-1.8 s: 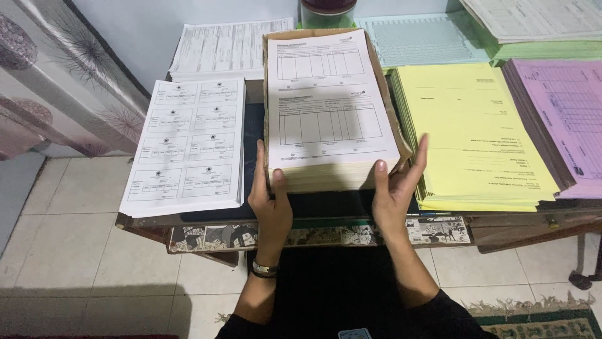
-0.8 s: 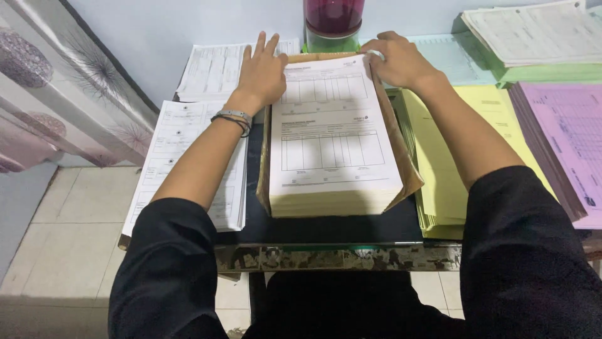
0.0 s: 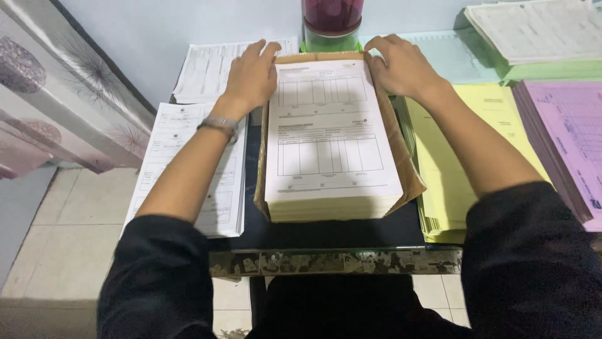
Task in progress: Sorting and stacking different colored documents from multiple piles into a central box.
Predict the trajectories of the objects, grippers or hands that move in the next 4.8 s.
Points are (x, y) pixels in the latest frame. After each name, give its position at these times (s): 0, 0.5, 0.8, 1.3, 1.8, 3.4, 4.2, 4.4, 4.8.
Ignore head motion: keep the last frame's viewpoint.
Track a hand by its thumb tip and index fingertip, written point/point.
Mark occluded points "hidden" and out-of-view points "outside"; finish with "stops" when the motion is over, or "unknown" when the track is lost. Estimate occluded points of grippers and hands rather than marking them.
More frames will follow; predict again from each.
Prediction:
purple-pink form sheet with table: (576, 141) (576, 141) (576, 141) (576, 141) (576, 141) outside (461, 153) stops
white sheet with eight printed cards: (179, 155) (179, 155) (179, 155) (179, 155) (179, 155) (196, 177) (190, 179) stops
left hand: (268, 66)/(278, 48) (243, 195)/(224, 167) (275, 212)/(256, 170) (290, 208)/(260, 173) (290, 234)/(267, 188) (198, 246)/(189, 219) (200, 242)/(198, 212) stops
right hand: (378, 58)/(366, 49) (455, 190)/(436, 152) (389, 203)/(420, 166) (373, 206)/(406, 171) (384, 241)/(407, 200) outside (496, 211)/(495, 203) (492, 217)/(500, 210) (494, 231)/(479, 231)

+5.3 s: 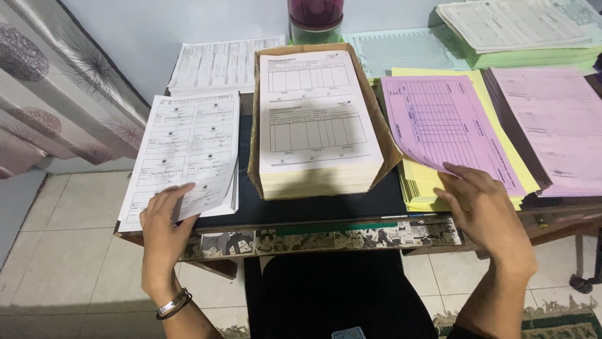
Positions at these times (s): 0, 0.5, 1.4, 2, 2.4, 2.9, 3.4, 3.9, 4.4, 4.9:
purple-pink form sheet with table: (446, 130) (451, 131) (448, 135) (449, 121) (447, 114) (442, 116) (444, 115) (444, 105) (380, 75) (317, 109)
yellow form sheet with text: (494, 122) (494, 122) (426, 180) (442, 155) (441, 141) (441, 149) (449, 147) (449, 138) (407, 115) (342, 79)
right hand: (440, 199)/(439, 178) (454, 196)/(445, 180) (453, 198)/(446, 179) (469, 178)/(472, 172) (473, 173)/(483, 171) (469, 169)/(481, 178) (472, 165)/(483, 162) (489, 161)/(488, 179) (426, 124)/(402, 103) (310, 180)/(297, 147)

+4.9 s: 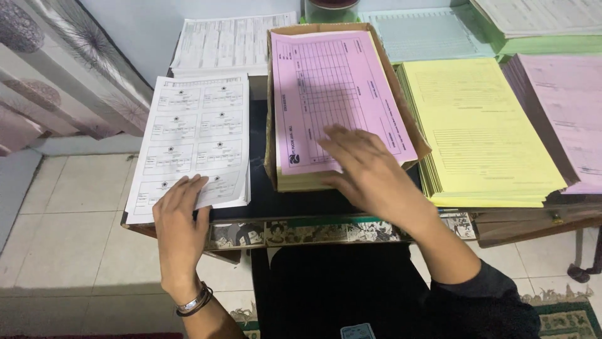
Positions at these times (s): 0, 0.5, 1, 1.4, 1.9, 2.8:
purple-pink form sheet with table: (337, 99) (328, 89) (337, 86) (337, 86) hidden hidden
white sheet with eight printed cards: (191, 146) (190, 142) (236, 104) (330, 85) (333, 94) (333, 87)
left hand: (202, 207)/(204, 177) (196, 201)/(201, 177) (233, 163)/(243, 133) (339, 142)/(371, 118) (377, 163)/(368, 123) (290, 161)/(267, 130)
right hand: (328, 176)/(316, 141) (352, 175)/(358, 128) (380, 169)/(409, 148) (388, 168)/(436, 141) (390, 171)/(441, 140) (396, 151)/(413, 124)

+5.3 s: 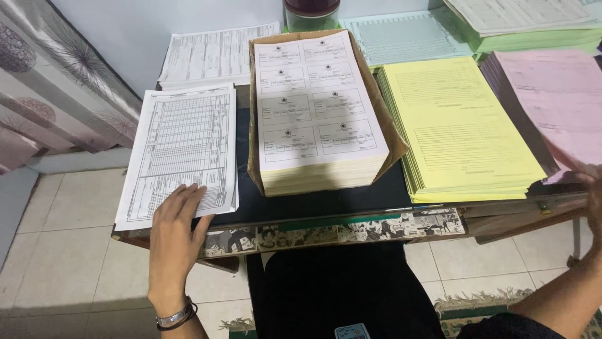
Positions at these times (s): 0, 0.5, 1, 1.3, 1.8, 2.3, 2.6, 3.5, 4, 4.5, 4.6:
pale pink form sheet: hidden hidden (537, 107) (474, 112) (448, 115) (450, 119) (447, 123) (444, 117) (450, 126) (475, 79) (461, 83)
yellow form sheet with ruled lines: (454, 121) (454, 121) (454, 121) (454, 121) (454, 121) (454, 121) (436, 178) (449, 160) (432, 178) (462, 112) (459, 104)

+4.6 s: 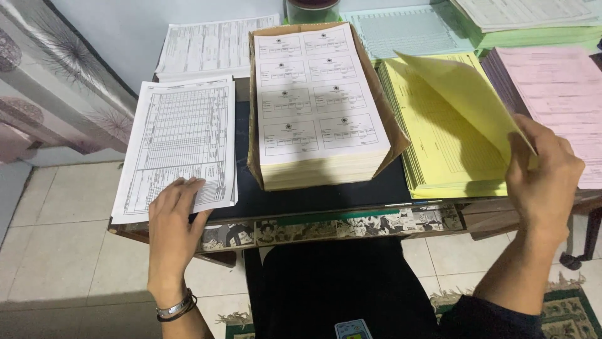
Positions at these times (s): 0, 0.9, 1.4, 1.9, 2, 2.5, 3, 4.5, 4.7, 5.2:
pale pink form sheet: (465, 78) (321, 111) (309, 94) (315, 93) (315, 93) (315, 93) hidden hidden hidden hidden
yellow form sheet with ruled lines: (463, 99) (386, 115) (364, 89) (372, 99) (372, 99) hidden hidden hidden hidden hidden
white sheet with dense table: (178, 145) (178, 145) (179, 145) (191, 129) (193, 106) (310, 92) (315, 87) stops
left hand: (210, 210)/(202, 181) (210, 210)/(202, 181) (211, 209)/(205, 184) (162, 185)/(159, 161) (175, 178)/(170, 151) (333, 139)/(357, 121) (274, 151)/(233, 125) (269, 157)/(247, 127) (268, 157)/(249, 128) (261, 148)/(254, 122)
right hand: (522, 142)/(517, 117) (331, 186)/(310, 141) (329, 168)/(331, 132) (370, 152)/(392, 121) (372, 153)/(408, 119) (363, 160)/(400, 122) (378, 153)/(408, 121) (383, 146)/(390, 120) (371, 147)/(388, 117) (390, 142)/(405, 107)

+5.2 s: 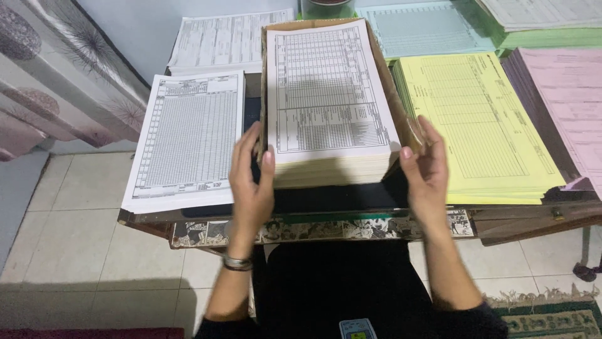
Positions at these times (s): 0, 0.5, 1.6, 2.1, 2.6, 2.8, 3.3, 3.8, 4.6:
left hand: (270, 152)/(264, 125) (266, 50)/(269, 38) (256, 63)/(248, 37) (283, 158)/(256, 124) (283, 160)/(256, 127) (285, 162)/(256, 128) (299, 173)/(257, 130) (303, 175)/(257, 133) (307, 173)/(258, 128)
right hand: (403, 150)/(420, 115) (393, 48)/(381, 37) (395, 69)/(394, 46) (379, 153)/(403, 121) (375, 160)/(398, 128) (373, 166)/(394, 135) (349, 181)/(392, 133) (349, 176)/(388, 132) (341, 175)/(392, 126)

